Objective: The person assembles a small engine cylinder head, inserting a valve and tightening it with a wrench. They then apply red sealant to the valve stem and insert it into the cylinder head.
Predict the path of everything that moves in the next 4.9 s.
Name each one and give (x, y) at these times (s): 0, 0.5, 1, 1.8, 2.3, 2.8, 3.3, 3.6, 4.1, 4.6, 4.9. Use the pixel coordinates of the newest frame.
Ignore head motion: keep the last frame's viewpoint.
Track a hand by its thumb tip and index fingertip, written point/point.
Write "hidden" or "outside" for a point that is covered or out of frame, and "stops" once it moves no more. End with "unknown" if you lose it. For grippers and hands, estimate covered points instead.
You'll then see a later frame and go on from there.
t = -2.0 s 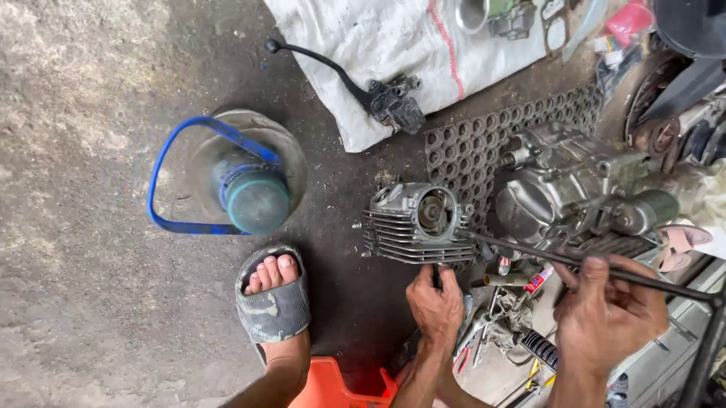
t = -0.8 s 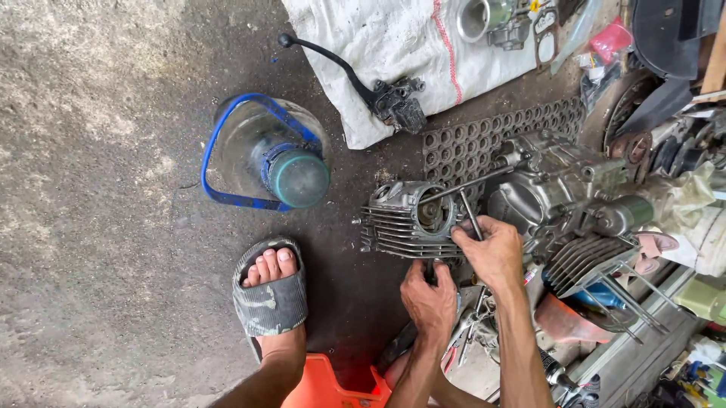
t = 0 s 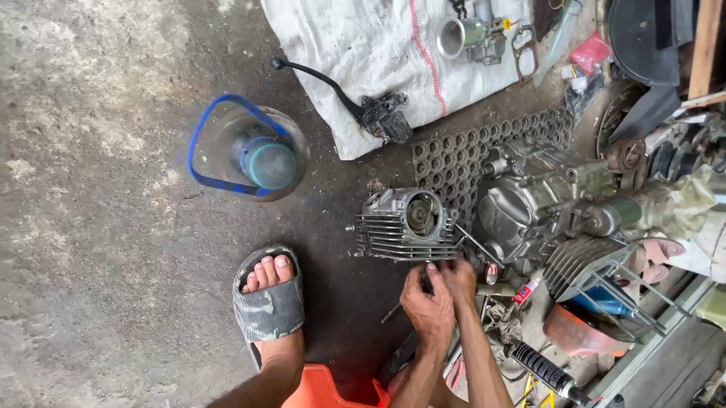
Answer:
T-handle socket wrench: (448, 267) (392, 314) (392, 314) (392, 314) (392, 314) (392, 314) (392, 314) (392, 314) (426, 255) (464, 258) (571, 271)
left hand: (429, 267)/(432, 273) (420, 277)/(425, 287) (411, 266)/(419, 274) (418, 263)/(425, 274) (419, 269)/(430, 281) (423, 276)/(424, 278) (436, 224)/(428, 219) (449, 239)/(439, 223) (425, 219)/(408, 212) (440, 232)/(421, 220) (465, 249)/(442, 228)
right hand: (441, 261)/(445, 267) (446, 232)/(454, 239) (442, 230)/(452, 235) (443, 232)/(457, 235) (447, 237)/(463, 236) (440, 233)/(454, 230) (456, 286)/(449, 276) (445, 287)/(430, 285) (446, 292)/(449, 289) (487, 307)/(483, 299) (594, 342)/(584, 333)

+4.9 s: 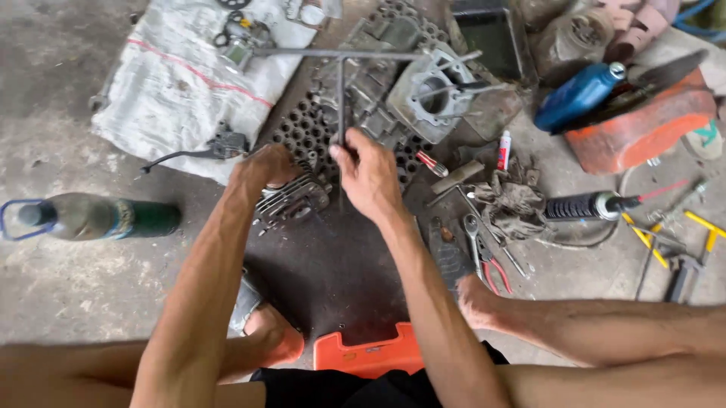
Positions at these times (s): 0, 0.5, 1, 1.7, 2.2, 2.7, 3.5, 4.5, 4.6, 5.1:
T-handle socket wrench: (341, 119) (283, 99) (281, 124) (265, 109) (258, 113) (256, 117) (261, 119) (263, 120) (266, 115) (263, 104)
left hand: (302, 171)/(288, 170) (298, 161)/(295, 163) (285, 162)/(286, 159) (291, 160)/(282, 155) (281, 156)/(270, 155) (280, 156)/(284, 162) (291, 161)/(290, 157) (289, 164)/(289, 160) (299, 167)/(277, 139) (277, 168)/(287, 158)
right hand: (333, 154)/(336, 153) (272, 131)/(276, 129) (266, 141)/(263, 136) (253, 139)/(256, 128) (238, 128)/(248, 129) (234, 122)/(244, 124) (243, 128)/(251, 129) (252, 137)/(259, 138) (254, 137)/(258, 133) (253, 125)/(250, 125)

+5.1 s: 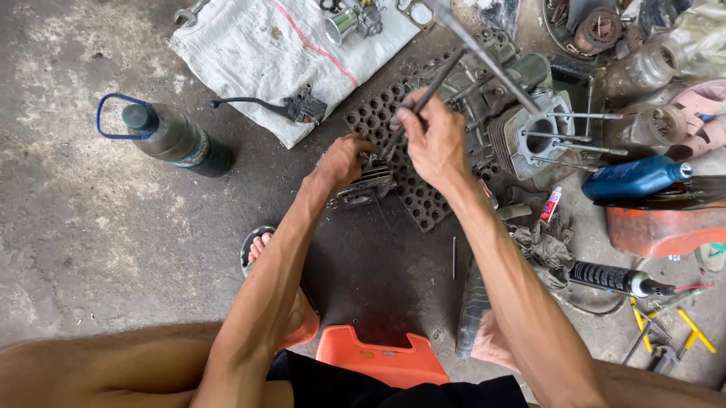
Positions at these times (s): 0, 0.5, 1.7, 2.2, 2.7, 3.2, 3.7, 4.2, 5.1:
T-handle socket wrench: (427, 97) (419, 248) (407, 265) stops
small ring spanner: hidden hidden (386, 210) (385, 214) (379, 218) (378, 219) (378, 223) (401, 241) (421, 237)
left hand: (368, 155)/(380, 149) (379, 161)/(370, 160) (375, 165)/(365, 156) (371, 162)/(364, 149) (376, 163)/(368, 153) (380, 161)/(366, 152) (373, 155)/(380, 153) (378, 162)/(380, 153) (410, 156)/(404, 136)
right hand: (400, 113)/(397, 111) (412, 240)/(415, 242) (386, 219)/(385, 216) (385, 218)/(381, 212) (377, 215)/(373, 211) (376, 216)/(371, 213) (374, 221)/(370, 218) (416, 256)/(413, 252) (483, 207)/(483, 206)

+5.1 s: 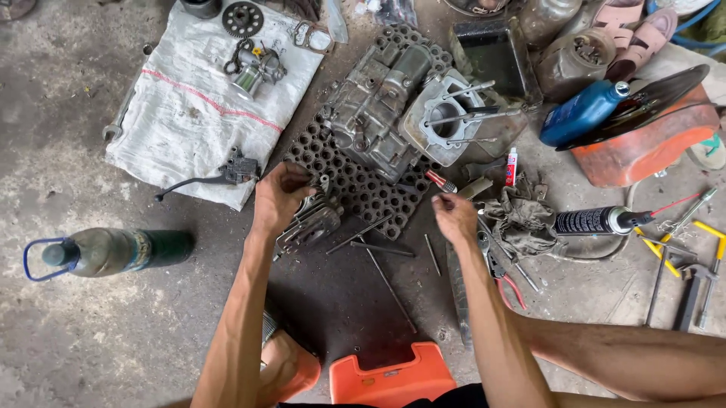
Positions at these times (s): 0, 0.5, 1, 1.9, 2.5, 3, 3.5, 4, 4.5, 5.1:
red and white sealant tube: (512, 168) (514, 166) (514, 161) (368, 225) (369, 206) (428, 211) (422, 244) (440, 235) (459, 245) (453, 247)
small white tube cap: (514, 151) (516, 151) (520, 149) (365, 214) (368, 192) (432, 193) (419, 238) (457, 206) (489, 215) (480, 218)
small metal valve stem: (302, 185) (308, 208) hidden hidden (336, 197) (377, 197) (380, 215) (396, 230) (408, 228) (399, 230)
left hand: (318, 192)/(306, 175) (327, 203)/(320, 189) (301, 194)/(313, 193) (305, 206)/(309, 201) (329, 194)/(336, 185) (370, 222)/(373, 182) (389, 236)/(390, 199) (392, 254)/(384, 229) (401, 250)/(395, 226) (396, 242)/(397, 230)
right hand: (431, 201)/(434, 199) (508, 175)/(515, 172) (505, 170)/(510, 169) (355, 236)/(358, 234) (345, 203)/(346, 195) (400, 195)/(396, 194) (399, 220)/(392, 217) (410, 225)/(411, 216) (431, 225)/(433, 216) (422, 232)/(419, 217)

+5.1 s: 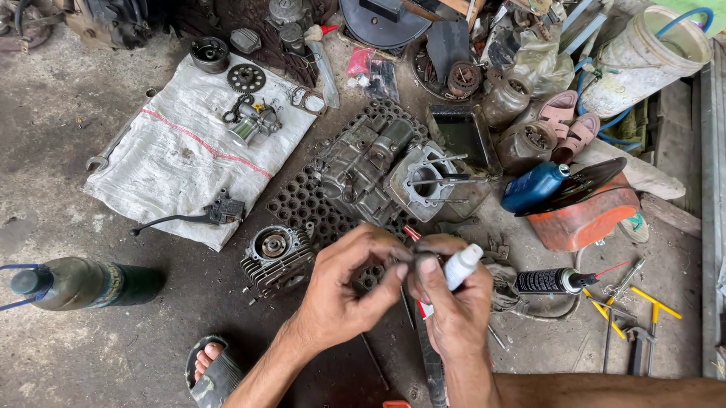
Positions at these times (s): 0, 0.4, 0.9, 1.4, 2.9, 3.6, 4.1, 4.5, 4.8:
red and white sealant tube: (451, 275) (404, 252) (348, 259) (339, 256) (425, 241) (427, 249) (430, 257) stops
small white tube cap: (472, 254) (431, 229) (382, 259) (367, 264) (405, 331) stops
small metal valve stem: (406, 261) (347, 239) hidden hidden (369, 241) hidden hidden hidden hidden
left hand: (407, 268)/(407, 259) (354, 234)/(361, 238) (296, 222)/(301, 221) (301, 210)/(309, 216) (367, 249)/(385, 251) (426, 286)/(423, 280) (425, 286)/(419, 286) (421, 281)/(415, 286) (421, 281)/(416, 286)
right hand: (423, 264)/(420, 252) (421, 248)/(407, 229) (381, 253)/(379, 278) (369, 264)/(365, 256) (440, 241)/(434, 227) (432, 253)/(431, 232) (434, 258)/(444, 226) (432, 260)/(451, 227) (432, 261)/(452, 230)

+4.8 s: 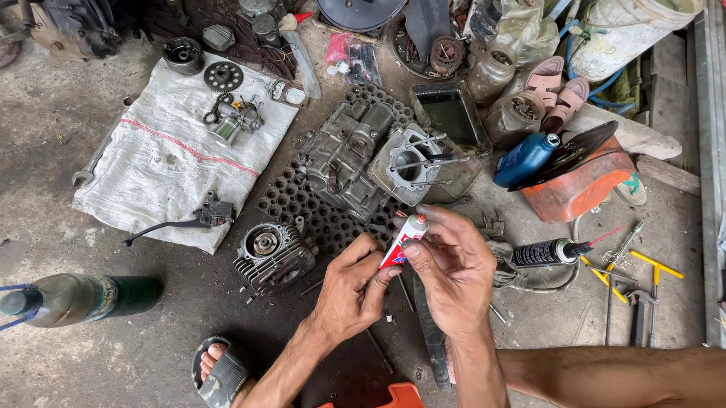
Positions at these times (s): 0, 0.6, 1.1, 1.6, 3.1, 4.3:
red and white sealant tube: (403, 243) (402, 245) (401, 246) (422, 250) (407, 269) (369, 293)
small metal valve stem: hidden hidden hidden (344, 229) (354, 251) (336, 260)
left hand: (394, 268)/(393, 274) (393, 271)/(383, 281) (397, 270)/(390, 274) (347, 232)/(350, 217) (376, 285)/(363, 221) (360, 304)/(351, 235)
right hand: (405, 247)/(424, 214) (406, 249)/(423, 214) (407, 249)/(418, 218) (424, 239)/(425, 195) (392, 291)/(409, 213) (354, 291)/(357, 254)

